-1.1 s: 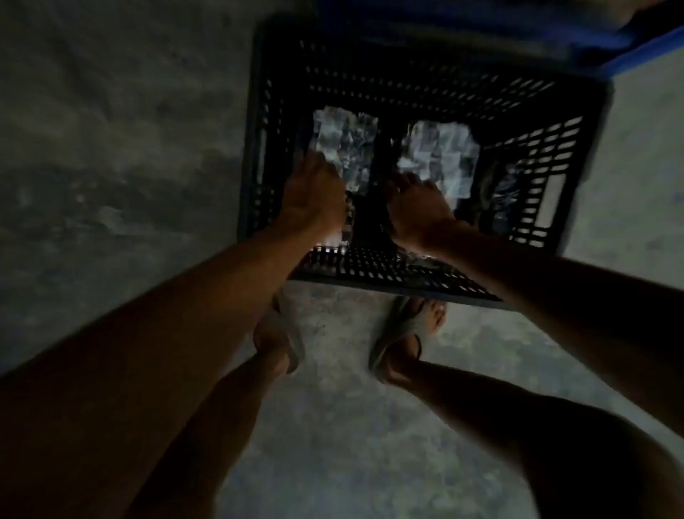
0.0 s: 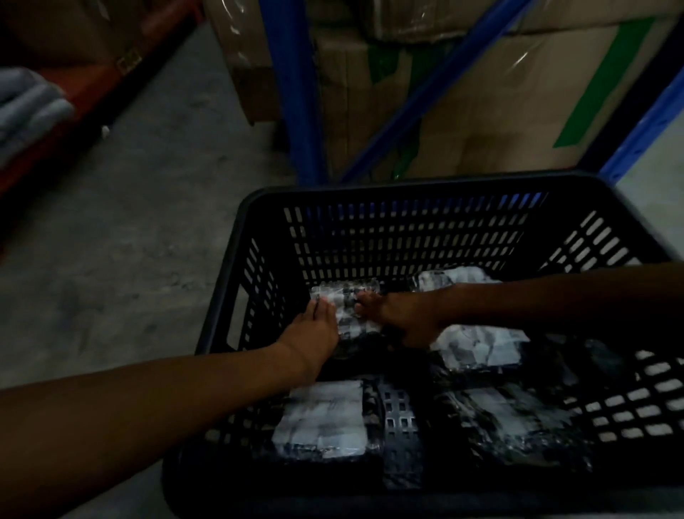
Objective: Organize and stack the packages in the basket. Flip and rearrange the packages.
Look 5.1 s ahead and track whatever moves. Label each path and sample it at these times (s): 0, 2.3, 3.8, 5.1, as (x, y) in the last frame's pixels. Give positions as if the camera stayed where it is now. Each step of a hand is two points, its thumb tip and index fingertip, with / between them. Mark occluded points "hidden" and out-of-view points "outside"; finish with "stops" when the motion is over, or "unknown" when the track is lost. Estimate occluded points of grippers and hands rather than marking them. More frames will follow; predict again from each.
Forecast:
black package with barcode label: (346, 308) (333, 338) hidden hidden
black wrapped package with white label: (324, 422) (329, 431) (342, 306) (351, 360)
black package with large white label: (472, 330) (472, 330) (470, 326) (398, 299)
left hand: (308, 353)/(327, 303) (296, 446)/(294, 423) (414, 329)/(401, 260) (366, 250)/(371, 271)
right hand: (387, 346)/(362, 301) (366, 426)/(336, 390) (443, 279)/(433, 266) (408, 274)/(410, 265)

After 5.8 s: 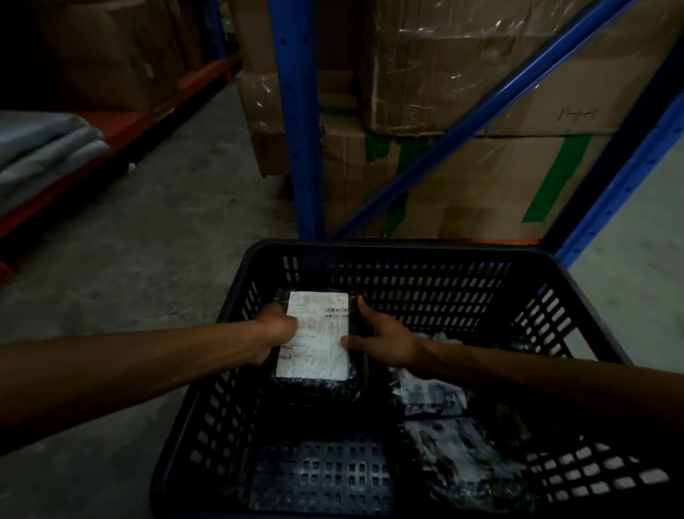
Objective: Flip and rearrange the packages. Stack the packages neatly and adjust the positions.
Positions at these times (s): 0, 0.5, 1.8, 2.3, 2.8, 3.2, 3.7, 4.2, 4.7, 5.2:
black package with QR code label: (430, 385) (428, 368) (443, 342) (424, 371) (424, 371) (424, 374) hidden hidden hidden hidden
black package with loose white label: (465, 462) (465, 462) (465, 462) (465, 462) (465, 462) (458, 463) (484, 386) (443, 361) (450, 364) (497, 389)
black package with wrinkled label: (511, 417) (511, 417) (511, 417) (511, 417) (511, 417) (511, 417) (511, 417) (511, 417) (511, 417) (557, 417)
left hand: (296, 322)/(288, 315) (398, 404)/(399, 348) (410, 288)/(402, 306) (401, 360)/(391, 349) (417, 392)/(394, 348) (454, 498)/(434, 444) (408, 305)/(421, 332) (422, 348)/(412, 340) (423, 353)/(384, 313) (521, 457)/(514, 449)
right hand: (343, 339)/(361, 296) (458, 404)/(452, 369) (459, 286)/(450, 279) (425, 354)/(444, 334) (449, 380)/(451, 351) (510, 473)/(493, 462) (491, 340)/(474, 352) (439, 347)/(443, 337) (444, 344)/(455, 313) (520, 393)/(487, 378)

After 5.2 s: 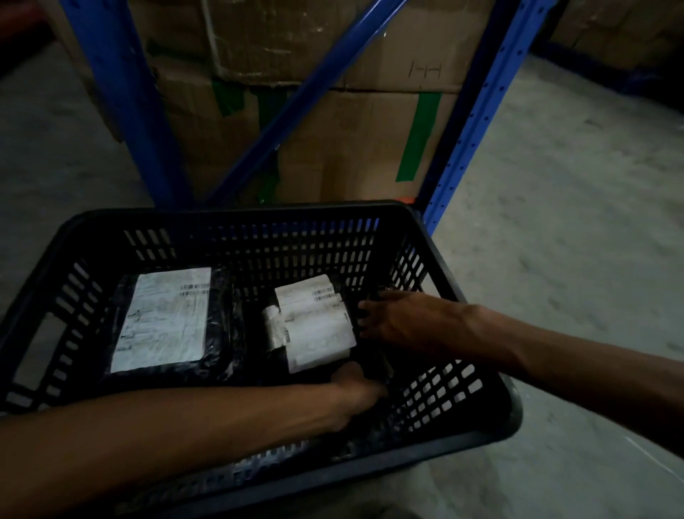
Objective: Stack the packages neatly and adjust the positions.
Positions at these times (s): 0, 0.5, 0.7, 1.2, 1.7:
black package with wrinkled label: (381, 353) (399, 353) (398, 351) (308, 282) (313, 296)
left hand: (389, 396)/(384, 390) (409, 384)/(381, 370) (384, 353)/(362, 378) (290, 274)/(291, 280) (285, 286)/(287, 290)
right hand: (383, 339)/(358, 331) (400, 350)/(394, 337) (372, 315)/(376, 317) (337, 231)/(340, 267) (317, 281)/(332, 273)

